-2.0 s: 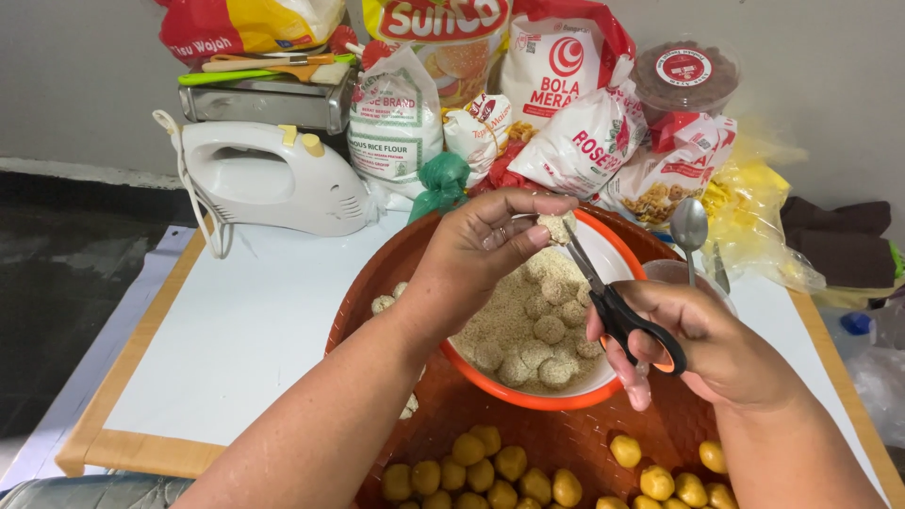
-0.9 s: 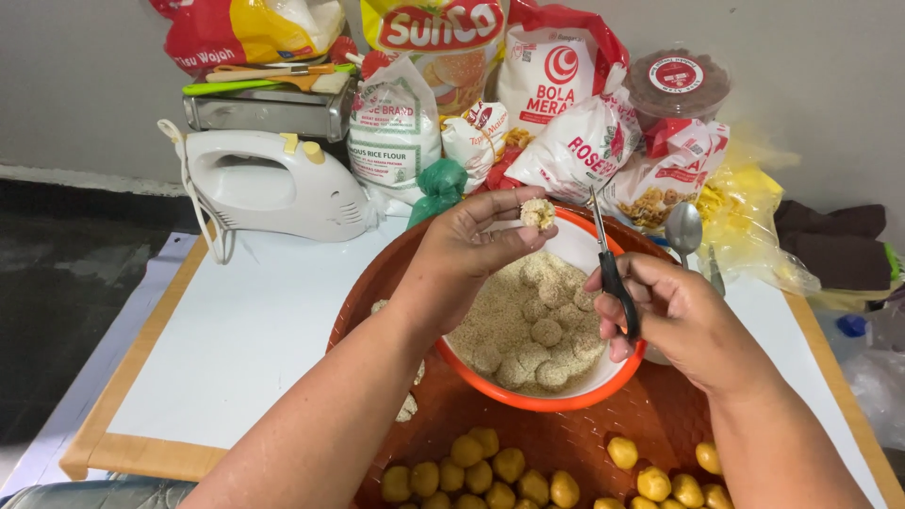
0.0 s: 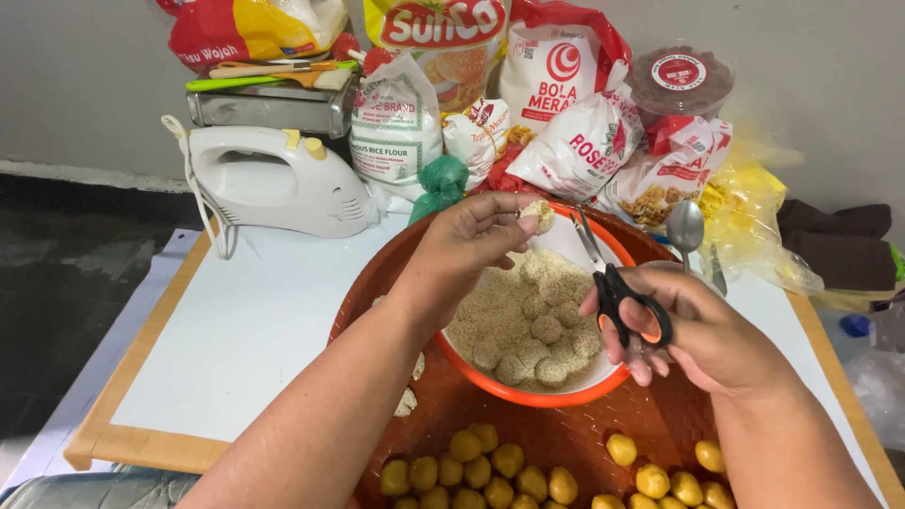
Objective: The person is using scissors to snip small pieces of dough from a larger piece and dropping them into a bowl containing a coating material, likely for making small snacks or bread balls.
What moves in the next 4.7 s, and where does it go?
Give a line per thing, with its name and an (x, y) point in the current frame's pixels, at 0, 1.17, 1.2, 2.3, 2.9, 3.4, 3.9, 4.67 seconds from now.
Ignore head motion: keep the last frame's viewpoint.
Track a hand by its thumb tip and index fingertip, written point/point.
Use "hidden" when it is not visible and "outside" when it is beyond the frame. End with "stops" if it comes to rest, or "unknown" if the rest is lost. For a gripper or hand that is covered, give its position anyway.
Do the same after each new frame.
black and orange scissors: (611, 283) (573, 357) (567, 360) (575, 320) (599, 277) stops
sesame-coated dough ball: (537, 216) (531, 199) (531, 199) (538, 204) (533, 223) (449, 265) (381, 299) hidden
left hand: (533, 226)/(538, 207) (507, 192)/(543, 183) (509, 193)/(541, 186) (517, 197)/(534, 203) (533, 226)/(537, 200) (508, 268)/(511, 253) (380, 298)/(389, 296) (489, 261)/(498, 247)
right hand: (623, 307)/(586, 313) (559, 393)/(549, 351) (556, 396)/(549, 357) (564, 362)/(555, 325) (594, 315)/(587, 293) (605, 315)/(587, 295) (613, 319)/(589, 297) (614, 317)/(590, 291)

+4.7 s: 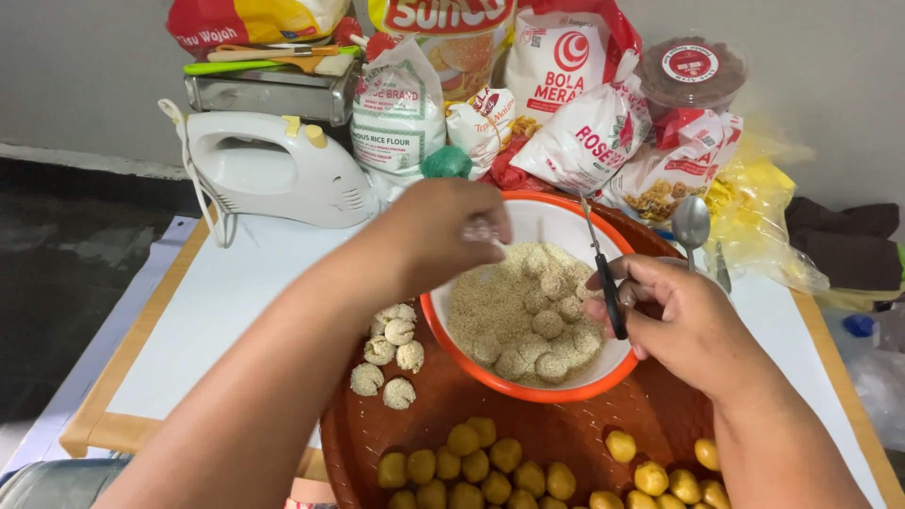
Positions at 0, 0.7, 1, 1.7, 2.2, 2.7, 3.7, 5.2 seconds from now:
left hand: (491, 255)/(501, 241) (514, 297)/(512, 299) (498, 333)/(493, 308) (513, 265)/(521, 259) (504, 294)/(512, 285) (512, 296)/(507, 288) (511, 307)/(507, 282) (522, 258)/(503, 258)

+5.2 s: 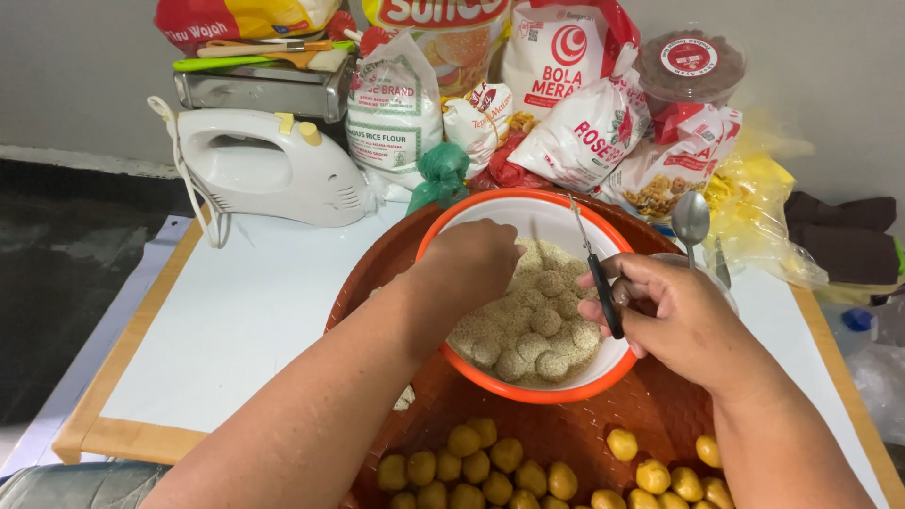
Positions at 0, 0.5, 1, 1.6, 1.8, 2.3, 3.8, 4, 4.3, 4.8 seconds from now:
sesame-coated dough ball: hidden hidden hidden hidden hidden hidden hidden (546, 224) (551, 194) (538, 199)
left hand: (520, 256)/(501, 256) (516, 271)/(497, 278) (519, 282)/(509, 255) (486, 271)/(493, 265) (487, 296)/(493, 283) (505, 280)/(497, 273) (514, 266)/(516, 268) (540, 211)/(565, 213) (547, 187)/(567, 169) (524, 195)/(548, 171)
right hand: (611, 311)/(591, 281) (612, 311)/(591, 284) (615, 310)/(591, 279) (600, 311)/(592, 283) (599, 311)/(590, 284) (604, 311)/(592, 282) (603, 309)/(593, 282) (623, 308)/(594, 278) (608, 304)/(588, 282) (620, 327)/(566, 328)

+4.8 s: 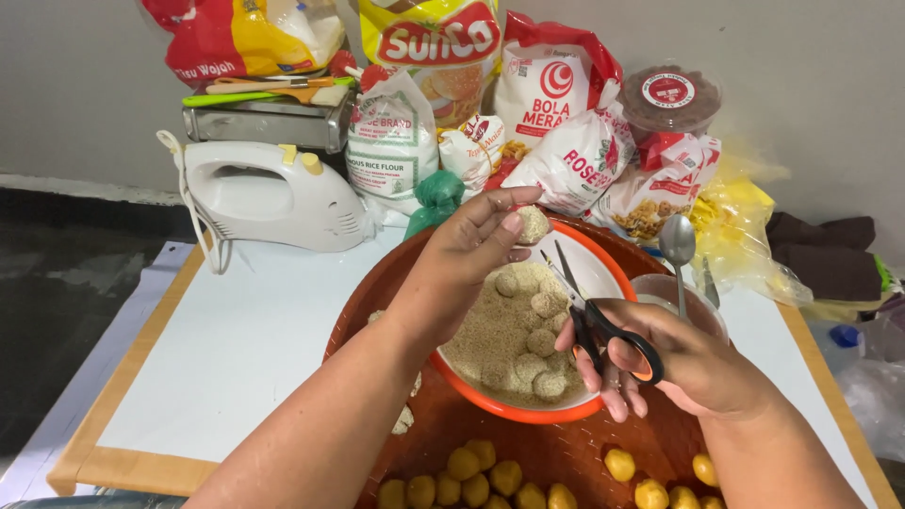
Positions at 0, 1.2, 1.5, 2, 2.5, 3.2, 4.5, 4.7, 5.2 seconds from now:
sesame-coated dough ball: (530, 225) (545, 242) (542, 241) (542, 241) (532, 228) (538, 232) (544, 241) (543, 239) (524, 223)
left hand: (518, 222)/(539, 199) (537, 240)/(563, 220) (534, 238)/(559, 221) (532, 239)/(557, 220) (521, 227)/(541, 206) (525, 238)/(543, 205) (531, 244)/(550, 217) (528, 240)/(549, 215) (506, 221)/(510, 208)
right hand: (612, 347)/(561, 348) (612, 353)/(566, 355) (606, 360)/(572, 354) (598, 366)/(577, 355) (611, 357)/(578, 357) (632, 358)/(576, 355) (604, 363)/(582, 357) (621, 351)/(581, 358) (624, 348)/(578, 352)

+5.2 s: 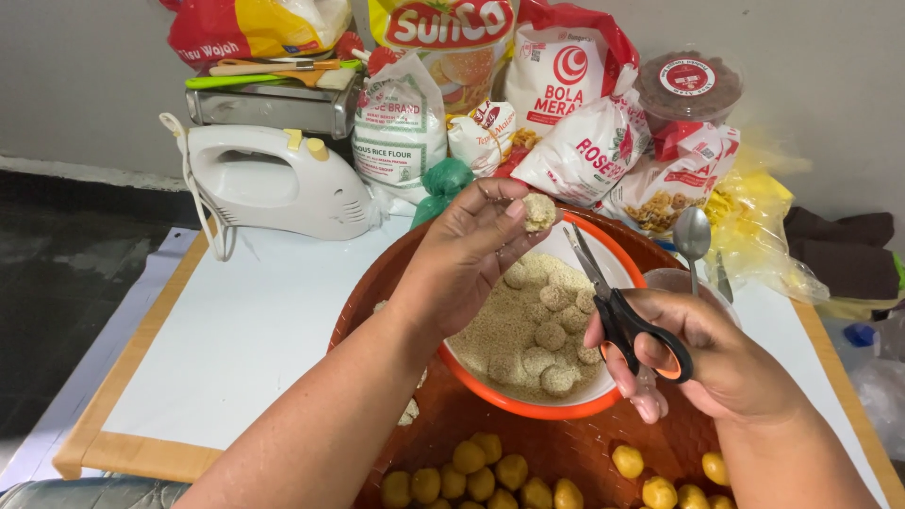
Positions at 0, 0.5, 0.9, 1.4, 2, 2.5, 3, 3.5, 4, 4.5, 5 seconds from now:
black and orange scissors: (612, 304) (608, 304) (604, 305) (608, 303) (608, 305) (611, 303) (609, 303) (591, 311) (588, 313) (591, 310) (598, 303)
sesame-coated dough ball: (537, 212) (544, 216) (548, 223) (559, 232) (556, 231) (551, 222) (539, 220) (541, 227) (533, 218) stops
left hand: (519, 209)/(523, 196) (528, 217)/(543, 194) (534, 226)/(548, 200) (548, 238)/(561, 210) (548, 237)/(561, 210) (532, 222)/(547, 200) (532, 222)/(542, 199) (536, 234)/(545, 207) (529, 226)/(532, 199) (512, 208)/(526, 202) (518, 214)/(527, 196)
right hand: (642, 343)/(591, 346) (646, 344)/(586, 352) (641, 345)/(581, 350) (643, 342)/(585, 347) (629, 345)/(594, 349) (638, 339)/(593, 347) (625, 338)/(589, 340) (602, 345)/(580, 352) (601, 345)/(578, 356) (602, 343)/(577, 349) (621, 334)/(576, 344)

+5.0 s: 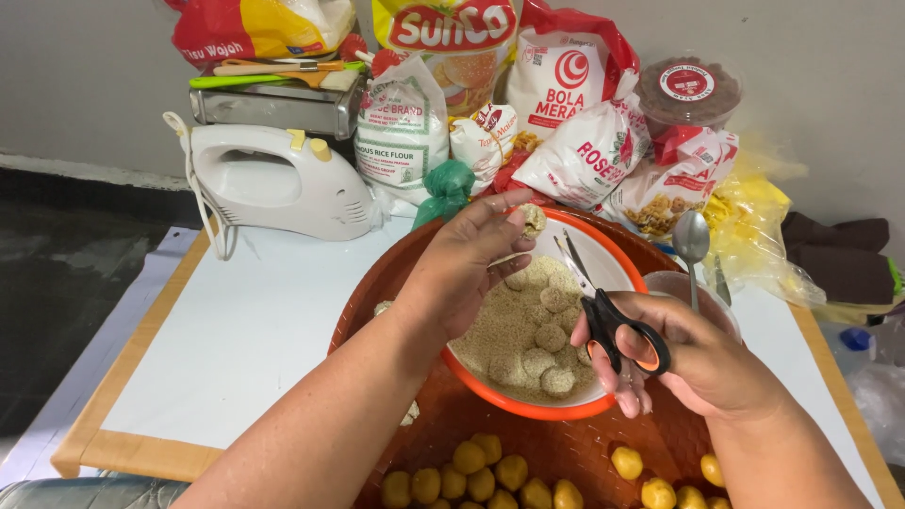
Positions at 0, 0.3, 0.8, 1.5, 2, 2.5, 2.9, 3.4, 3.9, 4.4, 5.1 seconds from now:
sesame-coated dough ball: (529, 219) (542, 228) (548, 234) (551, 236) (548, 237) (527, 219) (543, 227) (556, 233) (552, 232) (550, 233) (532, 223)
left hand: (521, 216)/(529, 198) (532, 229)/(543, 207) (535, 229)/(551, 212) (543, 238)/(555, 217) (540, 235)/(552, 217) (511, 213)/(525, 196) (526, 224)/(543, 201) (539, 233)/(557, 210) (543, 235)/(545, 216) (538, 230)/(542, 218) (527, 224)/(530, 208)
right hand: (622, 335)/(577, 345) (618, 338)/(575, 349) (603, 337)/(575, 347) (594, 343)/(578, 347) (590, 348)/(572, 346) (625, 337)/(578, 349) (633, 331)/(576, 352) (633, 324)/(577, 344) (603, 336)/(571, 343) (594, 346)/(574, 341) (599, 341)/(573, 346)

